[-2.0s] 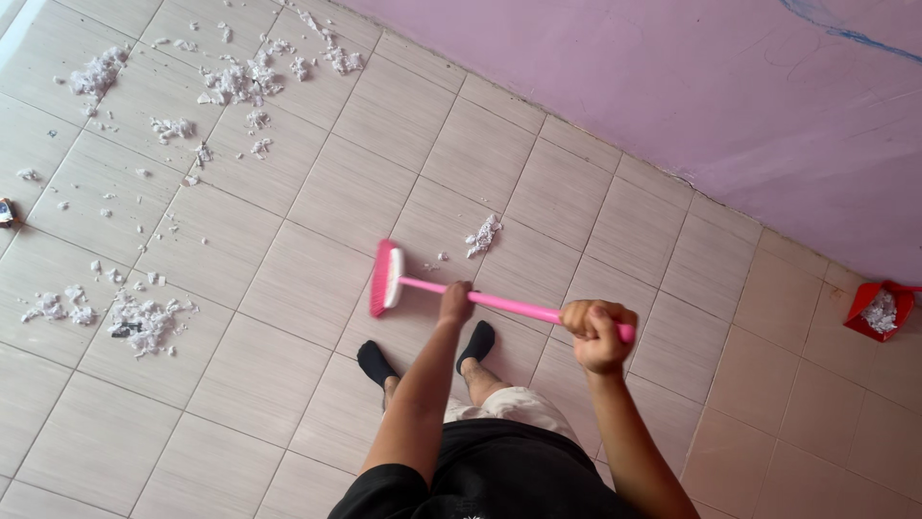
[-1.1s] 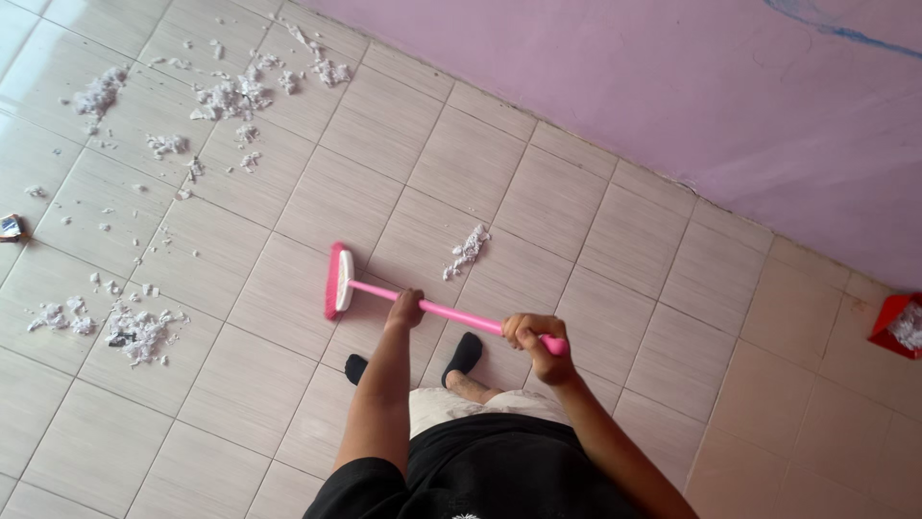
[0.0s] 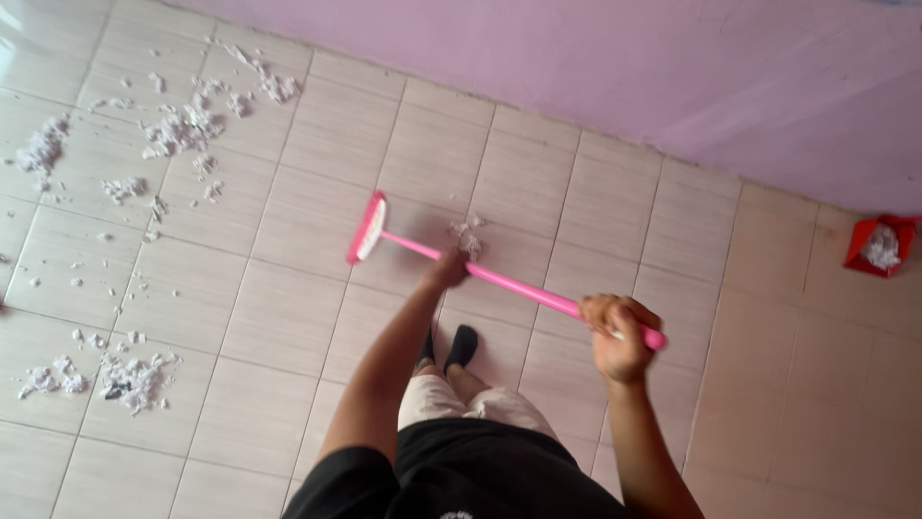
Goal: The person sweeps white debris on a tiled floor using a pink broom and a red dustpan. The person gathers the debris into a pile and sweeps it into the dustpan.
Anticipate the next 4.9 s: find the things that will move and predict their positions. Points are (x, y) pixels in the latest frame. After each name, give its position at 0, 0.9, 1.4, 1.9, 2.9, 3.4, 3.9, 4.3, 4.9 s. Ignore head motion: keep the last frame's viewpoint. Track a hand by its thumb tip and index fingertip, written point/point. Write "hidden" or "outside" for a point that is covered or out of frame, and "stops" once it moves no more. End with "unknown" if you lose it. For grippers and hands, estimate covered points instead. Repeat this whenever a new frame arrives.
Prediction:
pink broom: (490, 277) (551, 337) (480, 321) (637, 329) (679, 341) (699, 327) (537, 253) (603, 259) (613, 240)
small clump of white paper scraps: (467, 238) (494, 267) (502, 271) hidden hidden (574, 268) (562, 259) stops
left hand: (480, 266)/(472, 264) (536, 324)/(533, 322) (467, 307)/(464, 306) (611, 309)/(601, 310) (639, 319)/(630, 319) (648, 308)/(635, 307) (506, 236)/(504, 239) (581, 261)/(575, 258) (588, 254)/(580, 243)
right hand: (617, 311)/(618, 336) (668, 428)/(655, 453) (582, 358)/(582, 384) (769, 378)/(759, 391) (828, 387)/(835, 414) outside/(910, 435) (639, 304)/(645, 322) (708, 284)/(695, 288) (778, 293)/(765, 313)

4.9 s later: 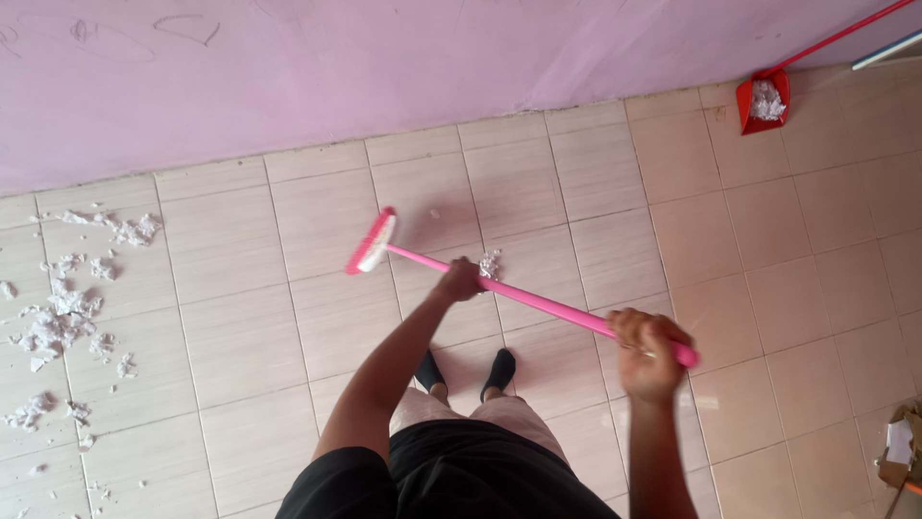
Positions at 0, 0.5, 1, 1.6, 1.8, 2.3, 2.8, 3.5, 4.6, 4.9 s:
pink broom: (501, 290) (488, 281) (566, 346) (506, 336) (563, 333) (674, 322) (615, 371) (673, 389) (698, 350) (708, 335)
small clump of white paper scraps: (490, 265) (490, 265) (492, 279) (493, 276) (493, 276) (493, 276) (493, 276) (552, 313) (580, 305) (586, 303)
left hand: (495, 288)/(485, 279) (480, 265)/(483, 268) (544, 332)/(550, 334) (490, 328)/(479, 329) (545, 321)/(531, 325) (636, 310)/(625, 313) (572, 360)/(567, 360) (632, 356)/(622, 356) (663, 334)/(649, 333) (663, 319)/(652, 316)
right hand: (649, 326)/(647, 349) (567, 319)/(555, 319) (671, 397)/(666, 426) (615, 342)/(623, 368) (678, 341)/(687, 367) (855, 350)/(863, 373) (792, 377)/(788, 395) (889, 498)/(873, 500) (833, 369)/(844, 386) (869, 341)/(878, 357)

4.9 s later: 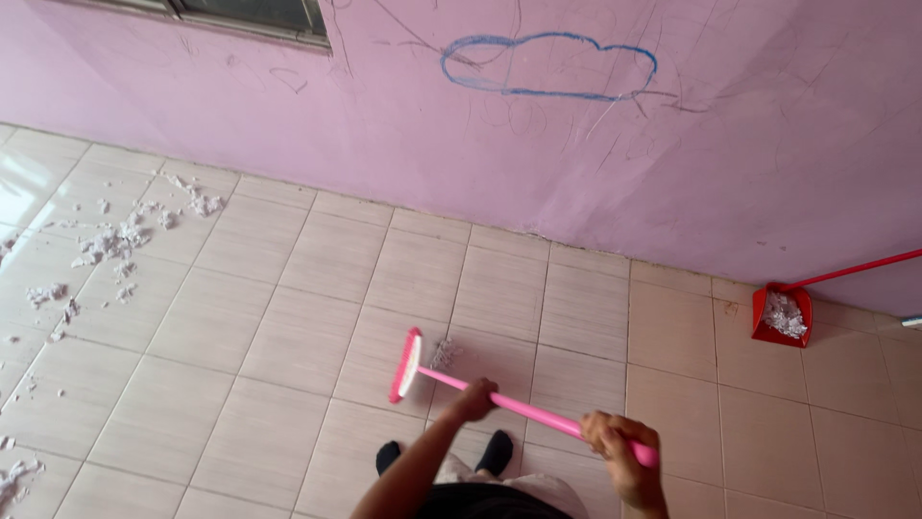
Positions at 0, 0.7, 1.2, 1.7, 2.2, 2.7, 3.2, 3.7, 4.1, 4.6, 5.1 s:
pink broom: (511, 405) (566, 388) (572, 403) (511, 431) (573, 449) (547, 429) (618, 423) (685, 429) (643, 400) (743, 421) (622, 452)
small clump of white paper scraps: (444, 353) (480, 351) (507, 349) (493, 364) (505, 364) (509, 365) (509, 365) (551, 373) (561, 379) stops
left hand: (509, 402)/(501, 395) (557, 379)/(547, 383) (554, 401)/(543, 406) (505, 413)/(498, 419) (565, 428)/(555, 430) (520, 419)/(516, 415) (589, 413)/(585, 412) (630, 424)/(624, 421) (604, 387)/(597, 389) (701, 414)/(690, 415) (589, 439)/(580, 446)
right hand: (605, 427)/(615, 452) (647, 403)/(658, 429) (702, 432)/(715, 460) (576, 449)/(595, 467) outside (671, 459)/(682, 486) (732, 457)/(739, 484) (863, 468)/(878, 497) (763, 421)/(777, 446) outside (774, 428)/(754, 450)

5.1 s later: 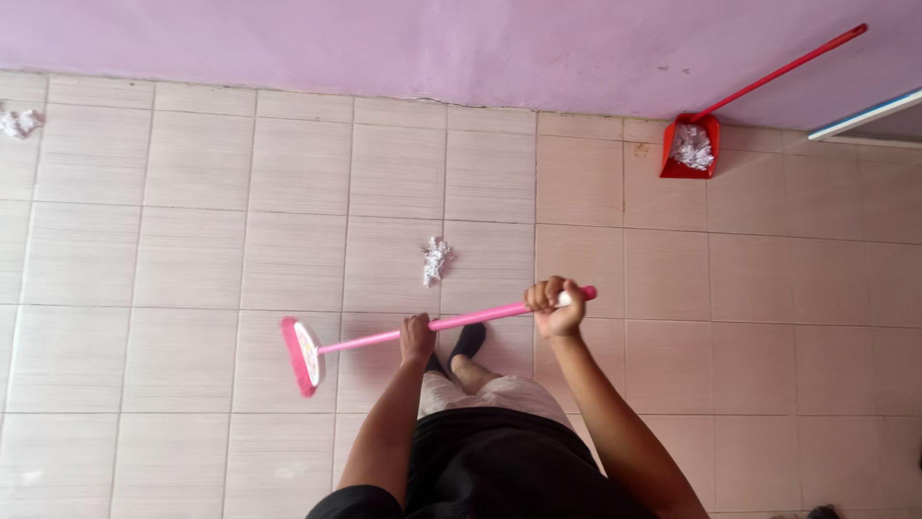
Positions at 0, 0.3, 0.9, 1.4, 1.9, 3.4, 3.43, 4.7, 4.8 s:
pink broom: (449, 323) (444, 332) (526, 332) (442, 299) (563, 272) (653, 263) (651, 262) (652, 301) (642, 305)
small clump of white paper scraps: (435, 259) (435, 259) (441, 260) (447, 250) hidden (525, 252) (527, 252) (562, 243) (511, 243)
left hand: (438, 313)/(430, 321) (443, 323)/(437, 325) (520, 312)/(508, 316) (428, 291)/(425, 289) (549, 267)/(543, 269) (619, 262)/(613, 260) (615, 262)/(609, 260) (628, 287)/(614, 286) (617, 293)/(603, 292)
right hand: (572, 279)/(558, 303) (530, 311)/(527, 327) (647, 400)/(639, 405) (545, 309)/(540, 325) (687, 281)/(681, 302) (815, 266)/(811, 288) (812, 265)/(807, 287) (792, 326)/(786, 354) (799, 332)/(795, 359)

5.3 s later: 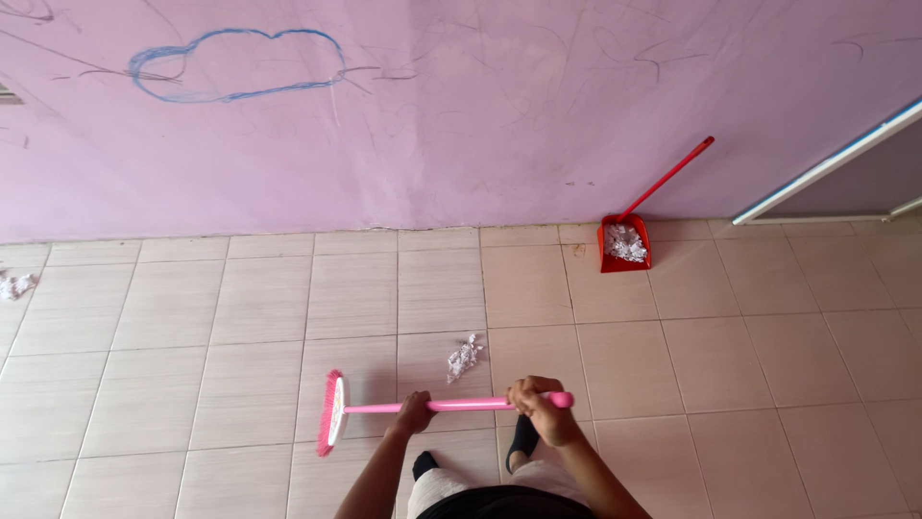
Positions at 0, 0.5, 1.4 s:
pink broom: (447, 405) (521, 375) (546, 330)
left hand: (445, 404)/(435, 399) (509, 364)/(501, 368) (520, 327)/(518, 326)
right hand: (523, 395)/(537, 406) (586, 373)/(604, 388) (633, 319)/(644, 337)

